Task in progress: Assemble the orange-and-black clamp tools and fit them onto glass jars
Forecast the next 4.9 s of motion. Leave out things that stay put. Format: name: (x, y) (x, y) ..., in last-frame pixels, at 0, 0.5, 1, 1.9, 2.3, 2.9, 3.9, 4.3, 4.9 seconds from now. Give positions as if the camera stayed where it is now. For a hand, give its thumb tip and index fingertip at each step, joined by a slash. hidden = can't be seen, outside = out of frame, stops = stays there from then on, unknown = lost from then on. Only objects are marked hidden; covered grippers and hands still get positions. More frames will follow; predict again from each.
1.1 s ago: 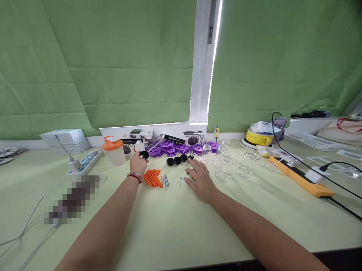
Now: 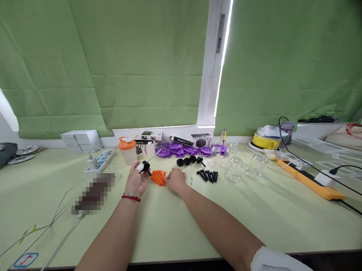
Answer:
black round cap with stem and thin rod: (145, 166) (159, 169) (180, 176) (181, 191) (161, 177) (163, 178) (169, 184) (174, 188) (177, 192)
orange bent lever: (163, 178) (195, 161) (199, 172) (190, 187) (166, 170) (170, 173) (177, 179) (181, 184) (184, 188)
slim silver metal pin: hidden hidden hidden hidden hidden (178, 184) (186, 227) (193, 239) (192, 246)
left hand: (144, 166)/(141, 162) (159, 169)/(160, 163) (182, 179)/(182, 170) (182, 178)/(187, 179) (157, 167)/(163, 167) (161, 169)/(165, 170) (168, 172)/(174, 175) (174, 174)/(179, 179) (179, 177)/(183, 182)
right hand: (167, 180)/(167, 182) (197, 163)/(198, 168) (201, 175)/(201, 179) (191, 186)/(191, 191) (184, 188)/(178, 188) (178, 200)/(177, 201) (198, 266)/(187, 253) (210, 269)/(196, 266) outside

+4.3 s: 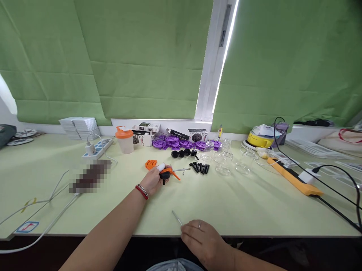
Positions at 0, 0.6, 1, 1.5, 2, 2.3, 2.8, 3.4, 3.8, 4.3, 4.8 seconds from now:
black round cap with stem and thin rod: (165, 175) (167, 179) (170, 180) (172, 181) (171, 183) (171, 183) (170, 183) (173, 181) (176, 184) (165, 170) (160, 166)
orange bent lever: (171, 172) (174, 175) (177, 176) (174, 175) (172, 178) (171, 177) (173, 178) (172, 172) (171, 169) (170, 164) (164, 161)
slim silver metal pin: (177, 218) (175, 223) (179, 168) (173, 167) (171, 171) hidden hidden hidden hidden hidden hidden
black tubular plastic piece: (193, 167) (193, 167) (193, 167) (193, 167) (193, 167) (193, 167) (193, 167) (193, 167) (193, 167) (193, 164) (184, 167)
left hand: (166, 163)/(170, 167) (170, 166)/(174, 170) (172, 166)/(177, 172) (172, 166)/(176, 174) (174, 168)/(173, 176) (173, 167)/(174, 175) (172, 171)/(173, 172) (171, 166)/(178, 170) (184, 187)/(185, 174) (174, 168)/(172, 165) (168, 163)/(165, 163)
right hand: (189, 242)/(177, 239) (187, 244)/(178, 251) (180, 163)/(180, 161) (174, 162)/(173, 161) (173, 166)/(169, 167) (172, 169)/(167, 171) (168, 182)/(166, 178) (176, 182)/(167, 183) (178, 184)/(169, 184) (194, 167)/(196, 170) (188, 168)/(187, 168)

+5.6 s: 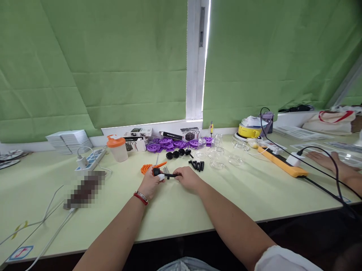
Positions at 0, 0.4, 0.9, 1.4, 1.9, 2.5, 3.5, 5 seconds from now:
black round cap with stem and thin rod: (156, 172) (156, 172) (156, 173) (156, 173) (156, 171) (157, 163) (163, 164) (167, 169)
orange bent lever: (160, 165) (160, 165) (161, 166) (160, 166) (160, 165) (156, 173) hidden hidden
black tubular plastic piece: (173, 175) (173, 176) (172, 177) (172, 177) (169, 179) (164, 174) (168, 178) (171, 182)
left hand: (165, 175)/(161, 169) (165, 177)/(161, 168) (165, 178)/(161, 169) (165, 177)/(161, 170) (163, 173)/(155, 163) (169, 175)/(157, 156) (171, 187)/(162, 159) (173, 186)/(171, 163)
right hand: (176, 178)/(172, 178) (176, 178)/(172, 178) (176, 181)/(172, 183) (176, 181)/(172, 182) (173, 184)/(170, 186) (165, 181)/(166, 183) stops

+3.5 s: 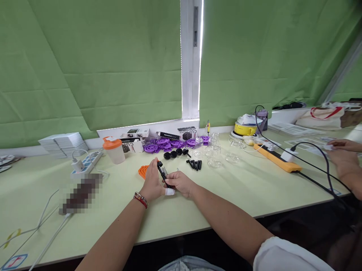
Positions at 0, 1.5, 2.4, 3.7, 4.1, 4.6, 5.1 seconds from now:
black round cap with stem and thin rod: (160, 164) (164, 169) (163, 170) (157, 164) (155, 165) (155, 169) (159, 172)
left hand: (169, 188)/(160, 160) (172, 186)/(169, 163) (172, 185)/(166, 163) (163, 173)/(165, 165) (157, 167)/(159, 155) (160, 169)/(162, 170) (162, 172)/(164, 174)
right hand: (163, 182)/(163, 183) (164, 181)/(165, 183) (164, 181)/(164, 183) (165, 175)/(166, 181) (165, 174)/(165, 180) (167, 175)/(167, 180) (169, 174)/(169, 181)

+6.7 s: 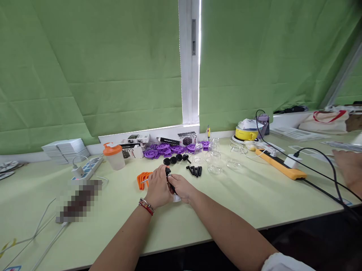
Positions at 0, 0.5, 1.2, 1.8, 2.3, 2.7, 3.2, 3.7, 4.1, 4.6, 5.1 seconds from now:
black round cap with stem and thin rod: (168, 172) (167, 174) (167, 175) (166, 184) (167, 194) stops
orange bent lever: hidden hidden hidden (154, 192) (157, 200) stops
tiny silver screw: hidden hidden hidden (177, 181) (176, 182) (177, 183) (170, 180) (170, 181) (170, 181) hidden hidden
left hand: (172, 189)/(169, 167) (176, 195)/(170, 167) (175, 194)/(171, 168) (165, 177)/(169, 173) (169, 178)/(172, 188) (170, 178)/(172, 188) (169, 176)/(173, 188) (170, 176)/(174, 187) (169, 177)/(174, 187) (170, 176)/(174, 187) (171, 180)/(174, 188)
right hand: (165, 176)/(169, 182) (164, 177)/(166, 183) (165, 176)/(165, 184) (179, 180)/(176, 179) (177, 182)/(175, 182) (178, 183)/(179, 184) (171, 180)/(171, 179) (170, 182)/(170, 180) (171, 182)/(171, 179) (168, 190)/(169, 186) (168, 192)/(170, 187)

